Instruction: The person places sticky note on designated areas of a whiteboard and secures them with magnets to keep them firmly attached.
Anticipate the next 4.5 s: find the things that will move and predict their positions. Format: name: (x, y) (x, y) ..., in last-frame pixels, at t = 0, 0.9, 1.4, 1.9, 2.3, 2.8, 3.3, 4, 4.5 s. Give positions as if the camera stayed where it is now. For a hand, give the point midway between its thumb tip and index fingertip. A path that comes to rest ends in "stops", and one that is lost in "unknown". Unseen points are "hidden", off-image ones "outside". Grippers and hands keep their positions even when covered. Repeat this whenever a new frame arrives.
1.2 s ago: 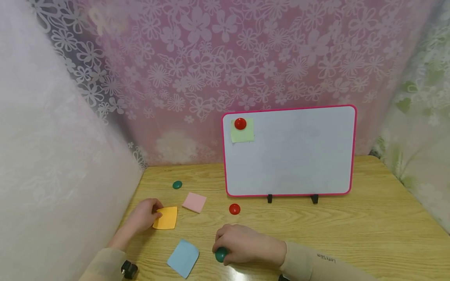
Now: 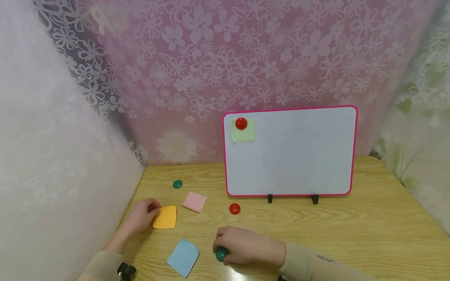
orange sticky note: (165, 217) (163, 218) (165, 214) (166, 213) (166, 213) (170, 213) (172, 211) (182, 213) (191, 214)
round green magnet: (222, 254) (223, 252) (223, 252) (226, 252) (228, 252) (232, 250) (231, 241) (239, 229) (243, 224)
left hand: (166, 209) (162, 210) (161, 207) (161, 206) (162, 206) (165, 207) (167, 206) (177, 207) (185, 207)
right hand: (224, 258) (224, 255) (224, 256) (226, 254) (229, 253) (233, 251) (232, 243) (240, 232) (245, 227)

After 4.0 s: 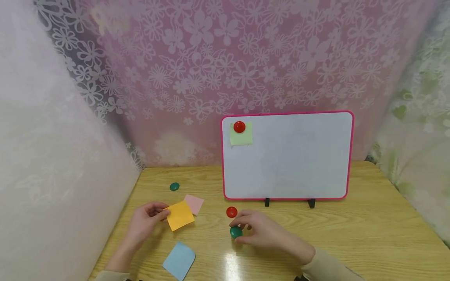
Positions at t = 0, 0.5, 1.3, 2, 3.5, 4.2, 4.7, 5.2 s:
orange sticky note: (179, 215) (188, 217) (201, 216) (224, 221) (248, 220) (255, 210) (259, 207) (264, 203)
round green magnet: (236, 232) (241, 227) (253, 218) (266, 215) (278, 205) (281, 203) (283, 202) (287, 199)
left hand: (174, 209) (182, 209) (197, 209) (220, 213) (244, 210) (251, 202) (254, 200) (260, 196)
right hand: (238, 234) (243, 229) (255, 221) (268, 216) (278, 207) (281, 204) (284, 203) (287, 199)

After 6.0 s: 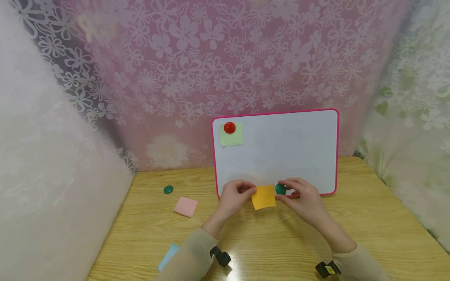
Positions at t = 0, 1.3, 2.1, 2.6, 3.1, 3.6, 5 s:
orange sticky note: (263, 197) (275, 186) (272, 170) (270, 161) stops
round green magnet: (281, 190) (282, 179) (278, 166) (276, 157) (273, 153) (271, 152) (269, 150)
left hand: (261, 188) (273, 177) (270, 159) (267, 153) (266, 152) stops
right hand: (282, 191) (285, 180) (280, 167) (279, 157) (276, 155) (273, 153) (271, 149)

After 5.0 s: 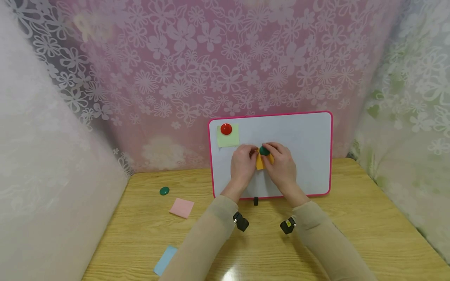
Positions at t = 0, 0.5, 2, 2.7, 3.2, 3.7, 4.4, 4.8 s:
left hand: (262, 150) (262, 152) (258, 176) (250, 196) (242, 205) (228, 209) (202, 211) (188, 211)
right hand: (267, 150) (269, 152) (272, 171) (259, 193) (253, 206) (246, 216) (236, 227) (235, 230)

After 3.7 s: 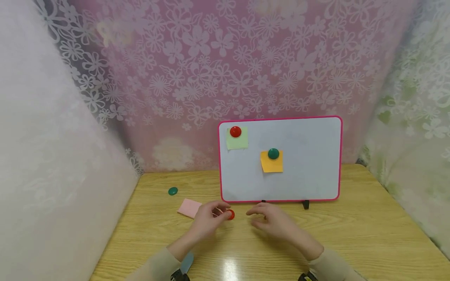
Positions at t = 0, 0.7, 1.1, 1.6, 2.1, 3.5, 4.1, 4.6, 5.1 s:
left hand: (235, 210) (210, 211) (196, 210) (183, 207) (187, 204) (190, 209) stops
right hand: (254, 218) (243, 228) (242, 231) (238, 231) (235, 219) stops

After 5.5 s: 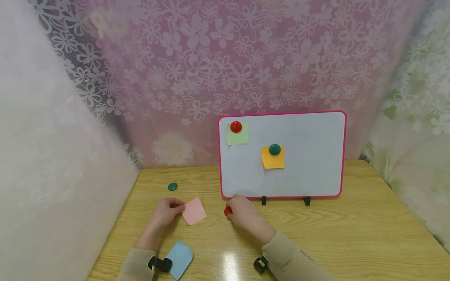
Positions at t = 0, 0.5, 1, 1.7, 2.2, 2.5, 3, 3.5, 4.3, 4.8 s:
pink sticky note: (193, 211) (194, 211) (192, 213) (190, 210) (190, 207) (190, 205) (199, 205) (216, 202) (232, 198) (239, 197)
round red magnet: (229, 211) (229, 211) (230, 207) (235, 199) (240, 195) (242, 194) (247, 191) (249, 192) (252, 189) (253, 187)
left hand: (189, 205) (190, 205) (190, 205) (189, 201) (189, 196) (189, 193) (198, 194) (214, 192) (230, 188) (238, 187)
right hand: (233, 214) (233, 212) (233, 208) (237, 201) (242, 196) (244, 194) (249, 191) (251, 192) (253, 189) (254, 188)

